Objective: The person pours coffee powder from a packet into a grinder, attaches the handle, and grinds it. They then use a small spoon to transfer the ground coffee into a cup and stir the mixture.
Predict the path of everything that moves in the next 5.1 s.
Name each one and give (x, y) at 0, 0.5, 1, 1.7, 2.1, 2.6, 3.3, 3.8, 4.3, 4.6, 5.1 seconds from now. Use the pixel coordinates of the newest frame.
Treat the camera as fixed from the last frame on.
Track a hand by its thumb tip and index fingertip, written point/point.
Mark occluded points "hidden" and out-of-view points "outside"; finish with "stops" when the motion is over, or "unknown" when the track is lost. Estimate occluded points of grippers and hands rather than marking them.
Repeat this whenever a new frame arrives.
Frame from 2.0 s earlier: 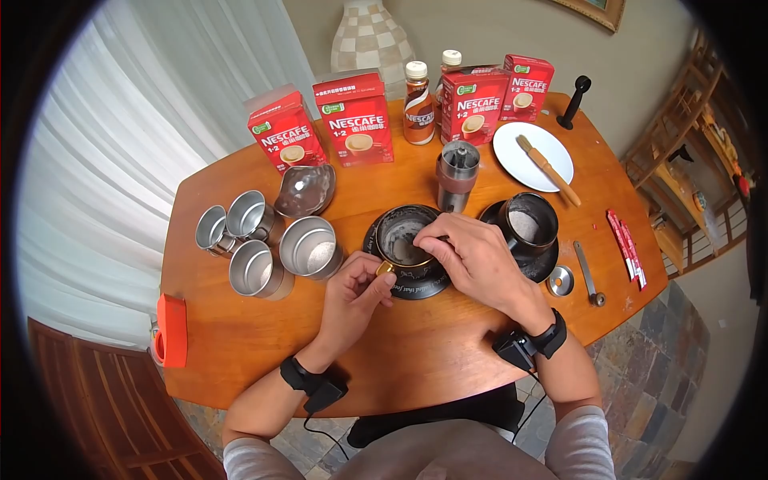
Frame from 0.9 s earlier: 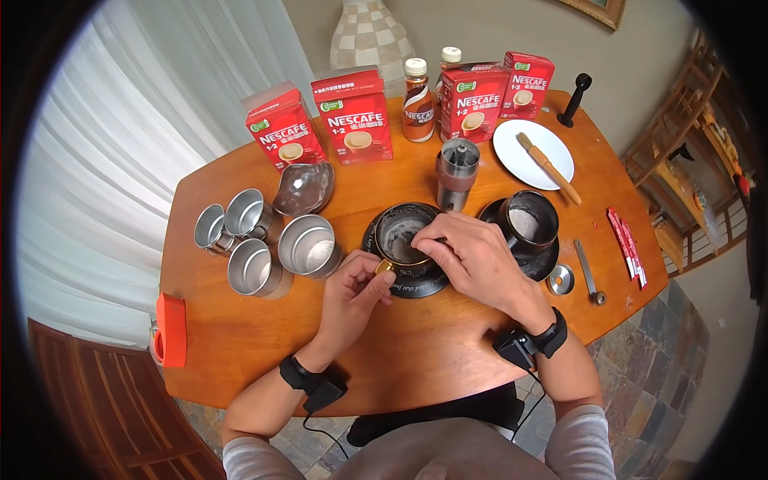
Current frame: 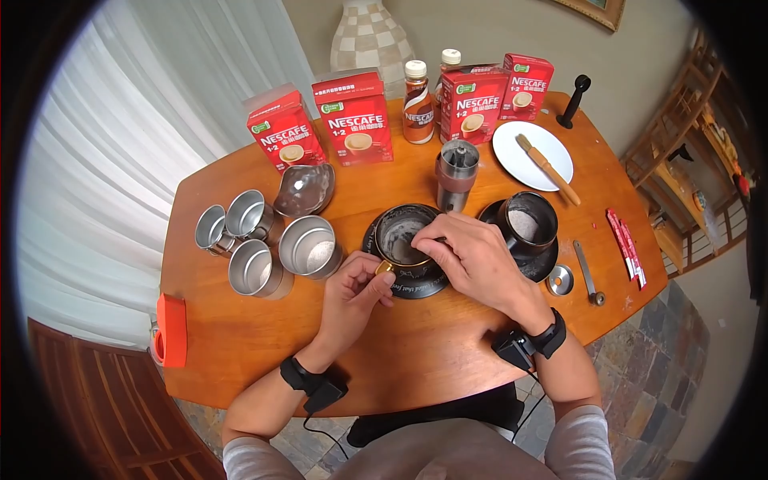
small spoon with black handle: (428, 240) (427, 240) (429, 240) (431, 237) (432, 238) (435, 238) (433, 238) (431, 239) (441, 230) (437, 230) (437, 242)
right hand: (424, 246)/(429, 242) (424, 247)/(428, 242) (424, 247)/(428, 242) (426, 244)/(430, 239) (425, 246)/(430, 240) (427, 244)/(432, 240) (429, 243)/(433, 239) (427, 245)/(431, 240) (436, 233)/(443, 230) (437, 236)/(441, 232) (433, 248)/(432, 243)

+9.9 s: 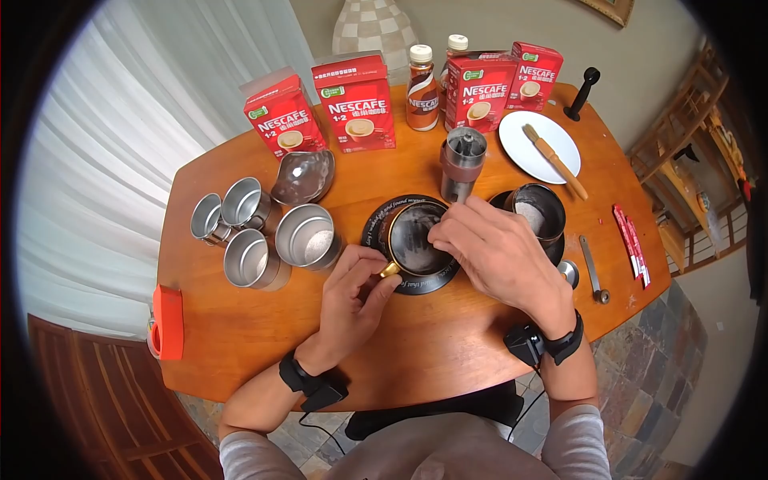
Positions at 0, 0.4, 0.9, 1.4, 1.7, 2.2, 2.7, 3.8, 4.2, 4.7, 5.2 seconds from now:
black cup with gold handle: (422, 239) (423, 240) (418, 236) (412, 233) (410, 234) (402, 239) (400, 240) (396, 231) (411, 230) (417, 224) (411, 232)
small spoon with black handle: (432, 240) (443, 237) (437, 219) (455, 196) (453, 181) (327, 198) (328, 206) hidden hidden hidden (457, 211)
left hand: (392, 280)/(389, 270) (392, 278)/(387, 268) (390, 276)/(388, 271) (394, 272)/(391, 272) (395, 271)/(392, 275) (394, 274)/(388, 272) (394, 278)/(386, 271) (372, 281)/(378, 263) (387, 271)/(380, 267) (377, 271)/(379, 275) (386, 265)/(388, 271)
right hand: (448, 244)/(448, 239) (443, 235)/(446, 234) (449, 195)/(436, 209) (487, 167)/(470, 177) (487, 152)/(468, 163) (329, 166)/(333, 183) (330, 173)/(333, 189) (258, 268)/(251, 264) (257, 277)/(257, 266) (283, 212)/(285, 198) (468, 190)/(460, 197)

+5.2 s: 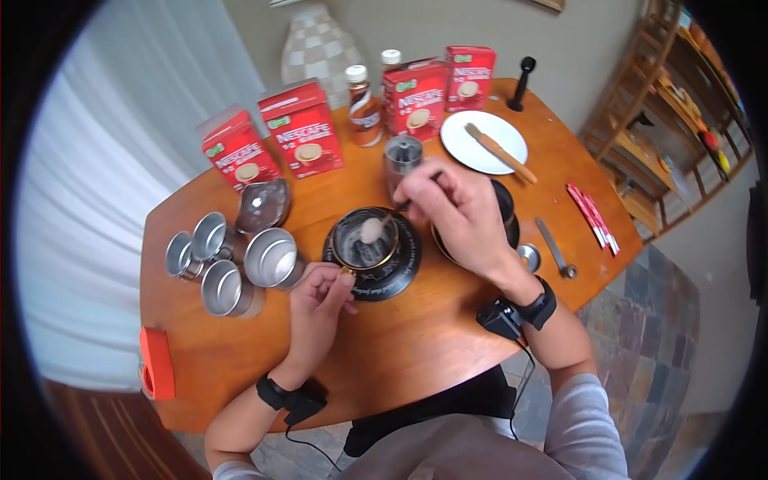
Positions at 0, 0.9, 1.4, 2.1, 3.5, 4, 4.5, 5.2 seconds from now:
small spoon with black handle: (395, 212) (376, 241) (373, 240) (367, 255) (375, 248) (386, 247) (382, 250) (386, 243)
left hand: (346, 276)/(350, 281) (346, 277)/(338, 265) (347, 280)/(331, 263) (346, 283)/(327, 240) stops
right hand: (401, 191)/(397, 199) (383, 250)/(382, 240) (385, 249)/(382, 239) (381, 263)/(378, 254) (380, 252)/(378, 244) (388, 243)/(390, 237) (384, 248)/(386, 242) (386, 244)/(392, 238)

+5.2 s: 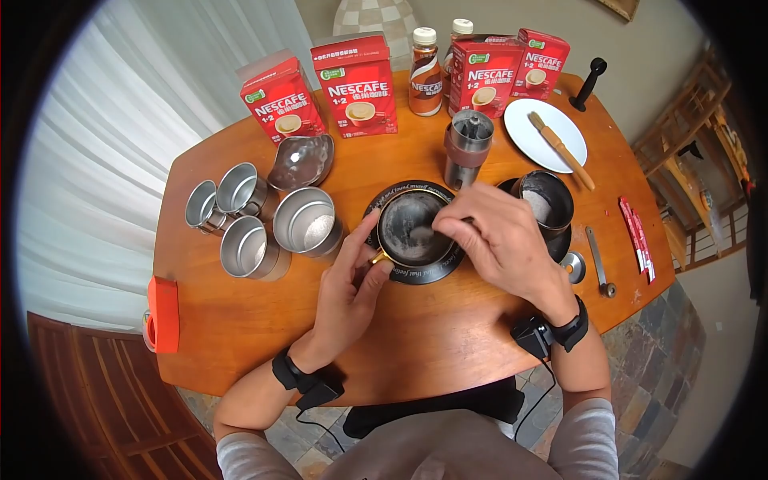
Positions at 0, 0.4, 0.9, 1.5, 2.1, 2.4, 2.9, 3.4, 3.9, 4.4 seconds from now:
black cup with gold handle: (415, 228) (418, 227) (423, 232) (431, 238) (425, 236) (416, 230) (423, 233) (416, 224) (414, 219) (400, 226)
small spoon with black handle: (443, 226) (436, 226) (435, 240) (437, 253) (446, 232) (441, 229) (442, 214) (443, 198) (458, 189) (322, 180)
left hand: (388, 266)/(371, 214) (390, 266)/(373, 214) (395, 274)/(383, 214) (400, 278)/(395, 218) (395, 275)/(388, 217) (391, 270)/(376, 214) (397, 276)/(383, 217) (389, 267)/(371, 215) (390, 258)/(373, 212) (391, 259)/(374, 209)
right hand: (443, 227)/(450, 222) (444, 229)/(450, 220) (448, 248)/(449, 238) (448, 258)/(450, 249) (443, 232)/(452, 229) (445, 215)/(444, 220) (448, 194)/(434, 212) (481, 167)/(459, 182) (497, 157)/(475, 171) (334, 143)/(332, 160)

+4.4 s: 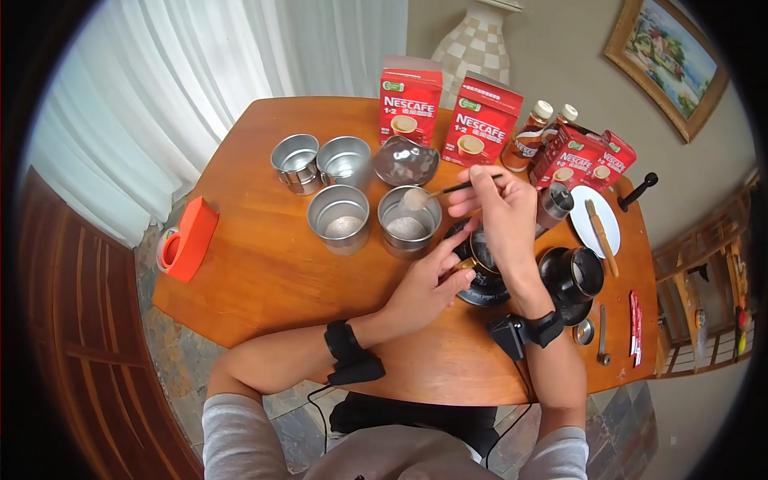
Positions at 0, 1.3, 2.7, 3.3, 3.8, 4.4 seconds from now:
black cup with gold handle: (485, 252) (459, 258) (479, 265) (495, 251) (502, 259) (501, 267)
small spoon with black handle: (451, 190) (401, 186) (431, 206) (527, 178) (547, 254) (530, 270)
left hand: (470, 275)/(465, 230) (469, 275)/(469, 244) (468, 274)/(472, 260) (469, 270)/(465, 234) (467, 280)/(472, 237) (465, 286)/(476, 244)
right hand: (479, 167)/(463, 177) (427, 166)/(411, 175) (434, 204)/(440, 202) (544, 166)/(529, 168) (552, 256)/(552, 256) (533, 273)/(537, 270)

